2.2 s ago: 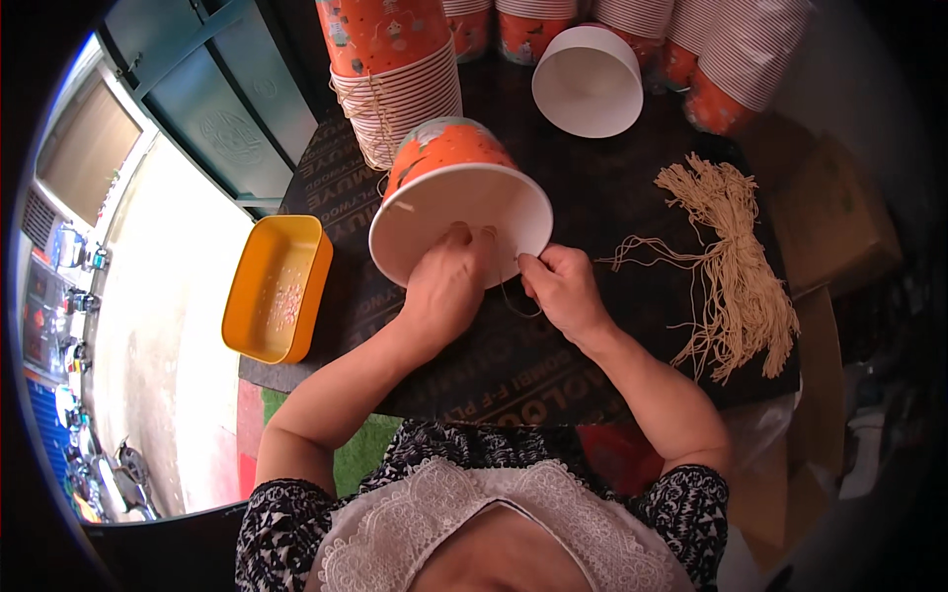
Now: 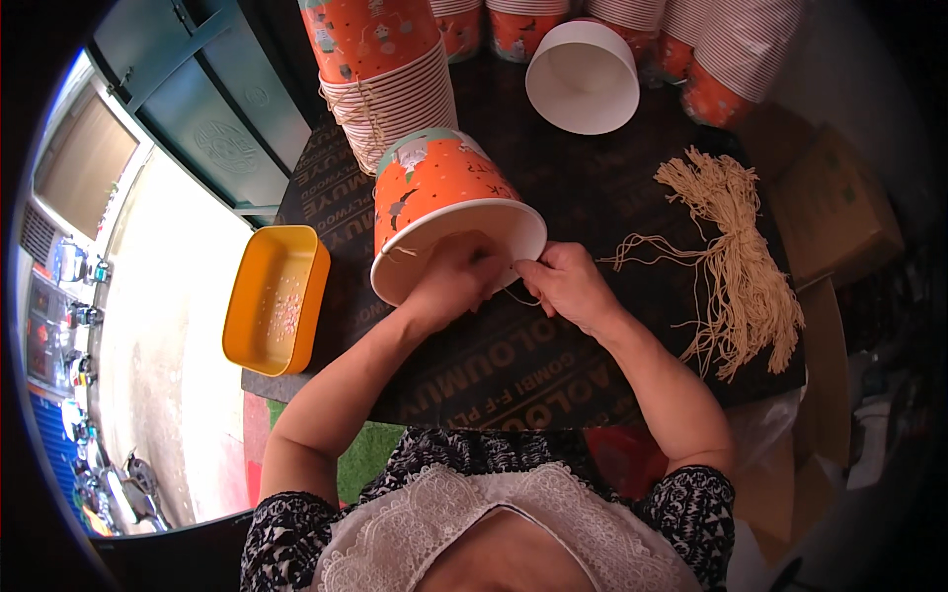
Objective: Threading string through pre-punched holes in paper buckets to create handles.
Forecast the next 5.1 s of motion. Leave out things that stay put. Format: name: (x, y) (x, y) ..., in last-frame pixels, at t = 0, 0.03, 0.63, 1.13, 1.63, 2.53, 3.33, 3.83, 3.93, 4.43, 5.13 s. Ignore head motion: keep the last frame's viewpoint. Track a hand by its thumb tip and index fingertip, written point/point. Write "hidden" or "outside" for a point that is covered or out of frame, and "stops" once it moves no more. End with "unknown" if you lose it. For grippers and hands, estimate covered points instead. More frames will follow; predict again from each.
orange printed paper bucket: (452, 212) (453, 211) (451, 212) (457, 213) (456, 210) (454, 207) (472, 194) stops
beige handle string: (517, 299) (517, 299) (520, 295) (510, 279) (507, 295) (509, 292) (511, 287) (516, 291) (510, 261) (500, 252) (495, 252)
left hand: (503, 266)/(498, 270) (502, 265)/(499, 273) (503, 271)/(503, 269) (456, 252)/(452, 244) (472, 260)/(485, 241) (490, 261)/(484, 253) (506, 261)/(502, 270) (513, 256)/(509, 260) (508, 256)/(508, 263) (516, 258)/(507, 268) (519, 263)/(515, 260)
right hand: (519, 262)/(521, 279) (519, 262)/(520, 279) (518, 268)/(522, 276) (525, 266)/(524, 265) (523, 265)/(522, 269) (532, 292)/(535, 288) (528, 271)/(529, 268) (533, 266)/(528, 270) (540, 266)/(531, 271) (557, 259)/(523, 231) (563, 254)/(525, 218)

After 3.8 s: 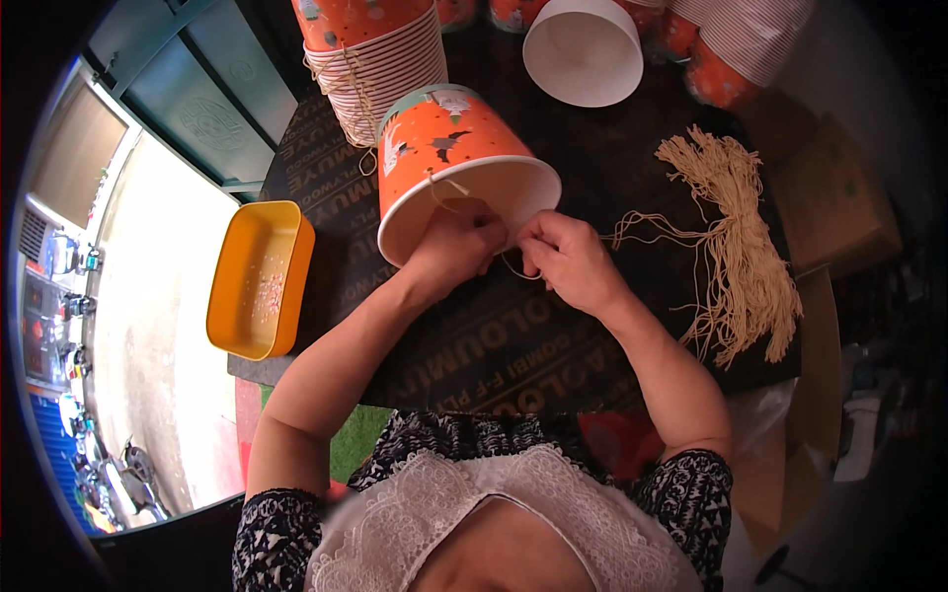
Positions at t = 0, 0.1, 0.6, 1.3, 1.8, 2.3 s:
beige handle string: (510, 268) (503, 237) (493, 227) (487, 227) (483, 227) (476, 235)
left hand: (507, 231)/(502, 235) (502, 231)/(501, 238) (510, 233)/(500, 244) (513, 239)/(509, 235) (528, 248)/(522, 234) (517, 247)/(516, 241)
right hand: (527, 242)/(522, 246) (535, 242)/(525, 247) (553, 236)/(518, 205) (560, 231)/(520, 192) (555, 241)/(511, 196) (520, 309)/(476, 264)

